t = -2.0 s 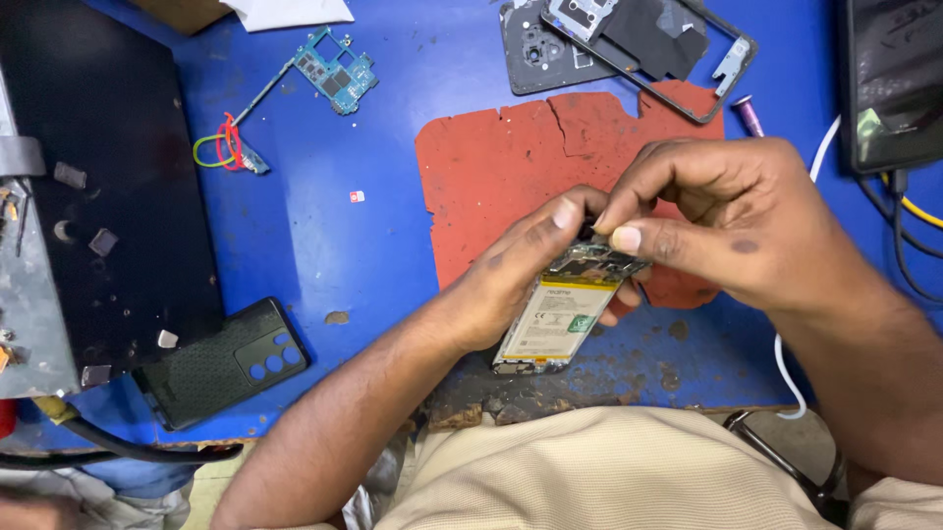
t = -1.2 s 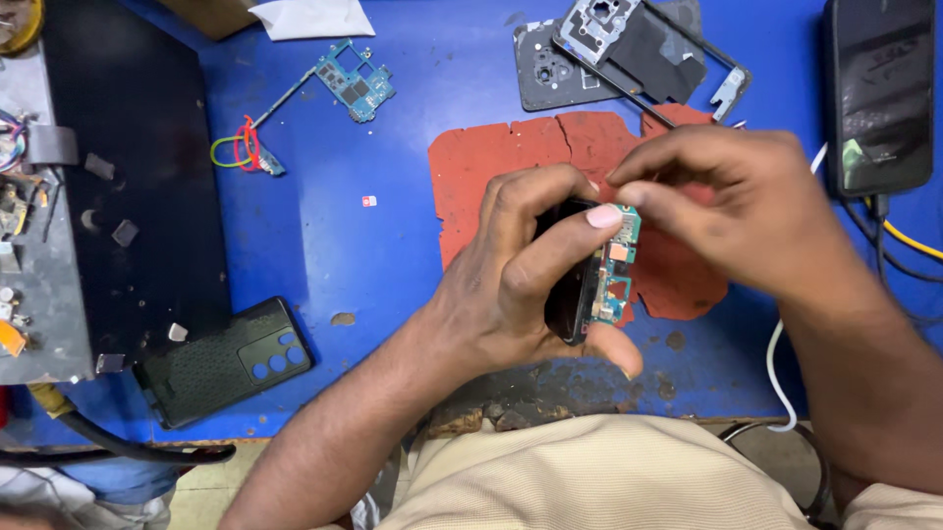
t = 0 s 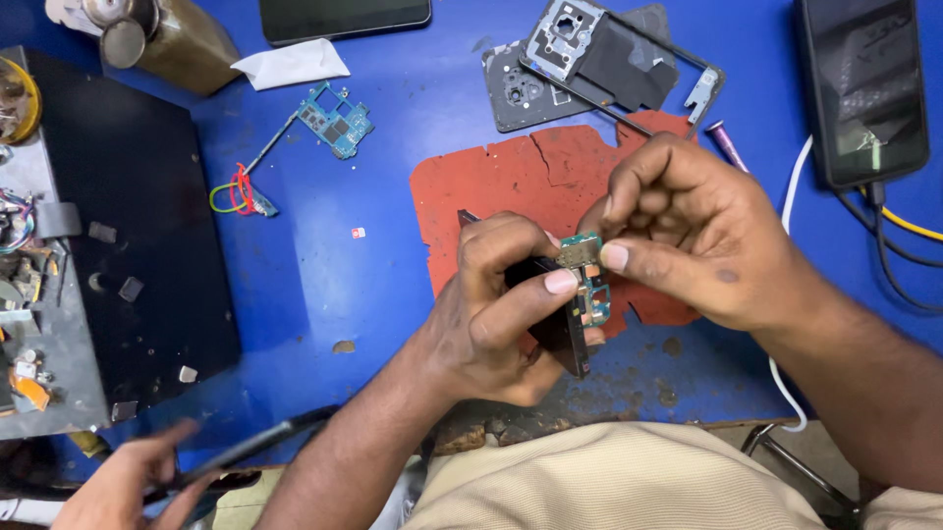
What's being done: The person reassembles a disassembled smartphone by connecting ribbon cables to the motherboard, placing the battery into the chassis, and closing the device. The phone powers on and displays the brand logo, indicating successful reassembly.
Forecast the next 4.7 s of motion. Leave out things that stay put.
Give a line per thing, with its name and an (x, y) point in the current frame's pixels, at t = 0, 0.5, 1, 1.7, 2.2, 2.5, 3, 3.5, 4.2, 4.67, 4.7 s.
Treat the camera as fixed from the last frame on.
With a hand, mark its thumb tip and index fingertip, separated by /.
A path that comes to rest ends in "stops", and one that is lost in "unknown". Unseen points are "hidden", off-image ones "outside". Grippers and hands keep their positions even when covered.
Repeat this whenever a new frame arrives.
opened smartphone chassis with attached green motherboard: (563, 291) (569, 289) (569, 289) (570, 289) (572, 284) (568, 278) (422, 215) (360, 228) (103, 201) (88, 213) (91, 212)
black plastic phone midframe: (622, 68) (622, 68) (622, 68) (622, 68) (622, 68) (622, 68) (596, 48) (604, 30) (536, 85) stops
left hand: (595, 323)/(564, 283) (612, 332)/(556, 294) (611, 342)/(537, 290) (612, 342)/(534, 282) (608, 343)/(528, 255) (599, 335)/(518, 233) (506, 276)/(326, 198) (464, 280)/(244, 209) (241, 223)/outside (255, 226)/outside (258, 228)/outside
right hand: (616, 251)/(625, 214) (608, 252)/(618, 201) (614, 244)/(626, 198) (629, 228)/(637, 195) (632, 224)/(644, 194) (629, 219)/(648, 199) (609, 123)/(611, 31) (620, 84)/(639, 12) (346, 242)/(353, 239) (393, 239)/(380, 221) (405, 234)/(386, 216)

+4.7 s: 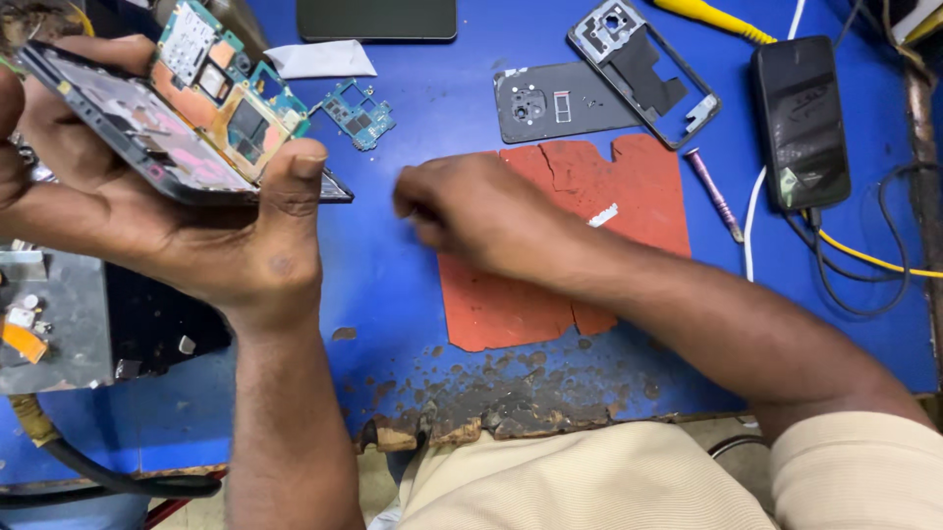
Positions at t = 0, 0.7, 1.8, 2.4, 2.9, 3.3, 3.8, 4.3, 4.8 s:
opened smartphone chassis with attached green motherboard: (192, 125) (352, 126) (436, 154) (439, 158) (443, 160) (445, 162) (458, 166) (497, 179) (507, 187)
small red and white SIM card: hidden hidden (566, 115) hidden hidden hidden (587, 164) (600, 171) hidden
small SIM tray: (561, 107) (561, 107) (561, 107) hidden hidden hidden (593, 152) (599, 171) hidden
left hand: (344, 173)/(41, 121) (456, 178)/(221, 109) (514, 213)/(337, 123) (514, 217)/(336, 115) (518, 220)/(345, 120) (515, 222)/(345, 117) (524, 220)/(364, 121) (548, 231)/(438, 152) (555, 242)/(456, 170)
right hand: (427, 226)/(411, 207) (597, 101)/(587, 80) (581, 106)/(576, 93) (575, 117)/(568, 108) (581, 119)/(572, 102) (593, 132)/(586, 114) (602, 163)/(606, 149) (610, 175)/(599, 154) (604, 183)/(595, 171)

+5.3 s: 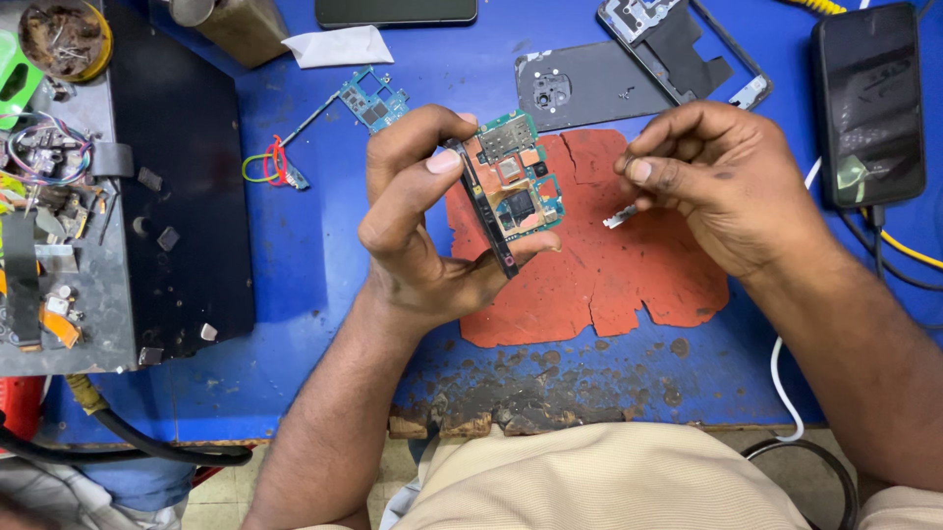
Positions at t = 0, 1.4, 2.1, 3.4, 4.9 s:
opened smartphone chassis with attached green motherboard: (504, 185) (496, 185) (490, 185) (523, 205) (573, 237)
small red and white SIM card: hidden hidden (624, 177) hidden (618, 200)
small SIM tray: hidden (646, 164) hidden hidden (622, 197)
left hand: (563, 240)/(447, 168) (555, 250)/(427, 162) (550, 257)/(399, 139) (570, 252)/(465, 169) (598, 292)/(532, 189)
right hand: (639, 166)/(640, 145) (641, 175)/(630, 153) (642, 176)/(625, 158) (639, 188)/(631, 172) (637, 196)/(623, 184)

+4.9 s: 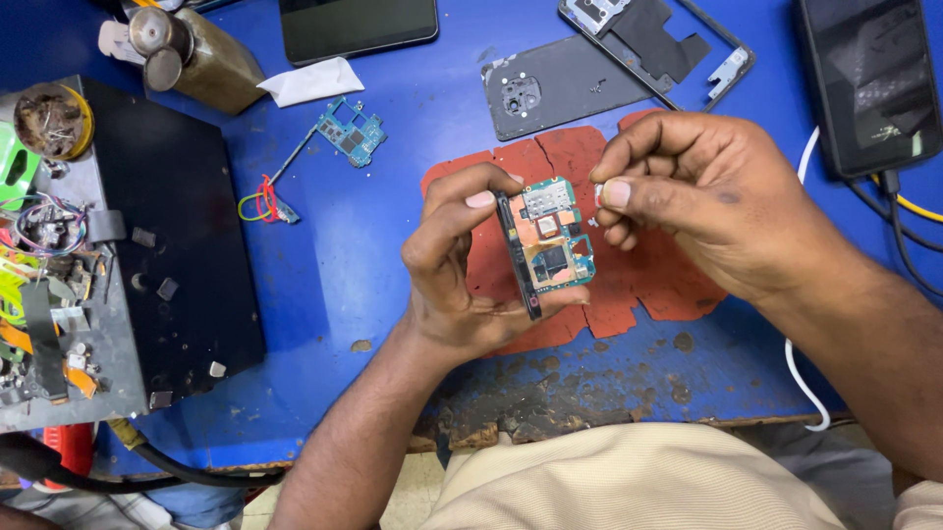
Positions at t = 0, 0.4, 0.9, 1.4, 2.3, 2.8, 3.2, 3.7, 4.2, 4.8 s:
opened smartphone chassis with attached green motherboard: (544, 244) (546, 245) (550, 254) (549, 254) (528, 238) stops
small red and white SIM card: (600, 194) (600, 198) (599, 205) (597, 207) (618, 298) (608, 306) (640, 260) (597, 196) (596, 198) (607, 266)
small SIM tray: (604, 190) (605, 194) (608, 196) (610, 194) (634, 272) (623, 285) (659, 234) (611, 186) (611, 187) (623, 249)
left hand: (586, 294)/(483, 206) (588, 295)/(489, 211) (588, 294)/(508, 231) (584, 290)/(504, 230) (577, 285)/(478, 208) (572, 281)/(476, 209) stops
right hand: (618, 188)/(604, 176) (620, 191)/(603, 179) (618, 192)/(603, 186) (615, 199)/(603, 189) (636, 286)/(562, 270) (623, 311)/(544, 270) (654, 244)/(600, 214) (613, 190)/(592, 181) (609, 193)/(597, 181) (625, 266)/(584, 247)

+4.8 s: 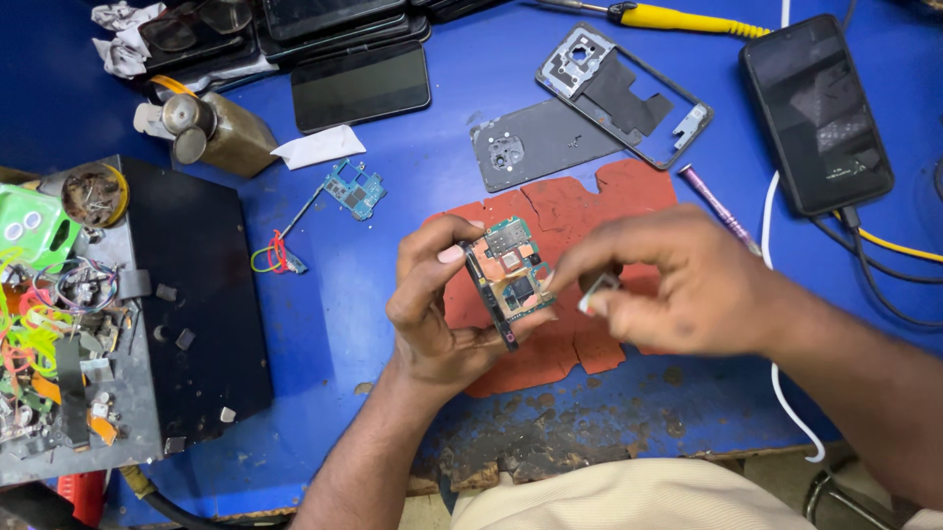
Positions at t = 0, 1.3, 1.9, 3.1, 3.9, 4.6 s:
opened smartphone chassis with attached green motherboard: (507, 280) (494, 275) (494, 277) (536, 298) (537, 303) (534, 307)
small red and white SIM card: (585, 305) hidden hidden (565, 254) (564, 258) (577, 252)
small SIM tray: (598, 289) hidden hidden (571, 250) (569, 255) (590, 240)
left hand: (554, 314)/(456, 257) (544, 307)/(436, 257) (543, 307)/(437, 260) (570, 346)/(499, 278) (574, 347)/(506, 282) (569, 356)/(488, 287)
right hand: (603, 305)/(563, 288) (610, 304)/(545, 294) (658, 303)/(598, 297) (583, 251)/(574, 239) (578, 258)/(574, 243) (594, 254)/(580, 229)

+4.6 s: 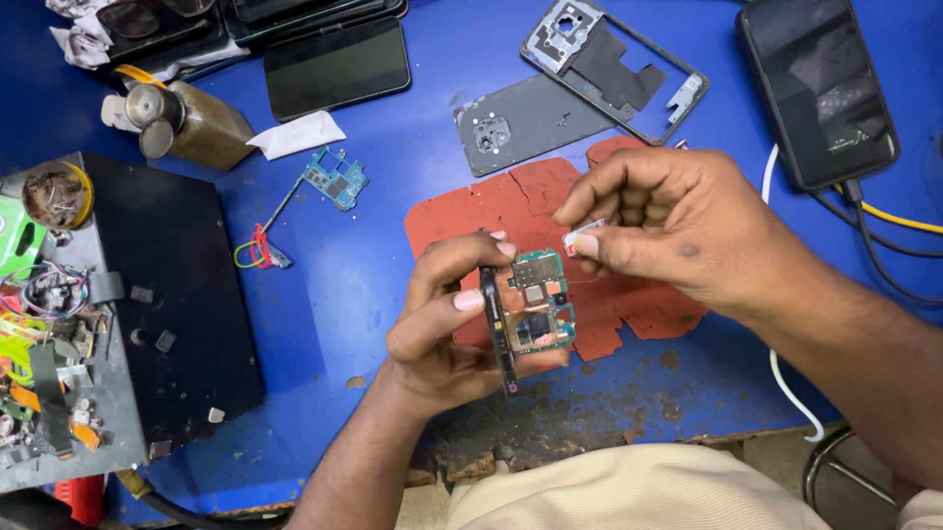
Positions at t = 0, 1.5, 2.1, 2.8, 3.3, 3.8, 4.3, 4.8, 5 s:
opened smartphone chassis with attached green motherboard: (525, 312) (544, 310) (544, 311) (544, 311) (544, 311) (543, 311) (531, 310) (515, 313) (512, 309)
small red and white SIM card: (570, 246) hidden hidden hidden hidden hidden (581, 255) (577, 285) (575, 288)
small SIM tray: (584, 233) hidden hidden hidden hidden hidden (585, 253) (580, 283) (578, 286)
left hand: (563, 358)/(472, 298) (573, 350)/(510, 305) (575, 347)/(510, 306) (574, 350)/(511, 301) (574, 355)/(512, 299) (575, 353)/(510, 298) (572, 353)/(482, 293) (552, 387)/(452, 262) (538, 389)/(458, 255)
right hand: (588, 247)/(573, 221) (574, 277)/(566, 278) (572, 278)/(572, 281) (572, 278)/(572, 281) (570, 279)/(571, 281) (571, 277)/(569, 280) (599, 242)/(575, 244) (595, 272)/(575, 275) (595, 274)/(575, 276)

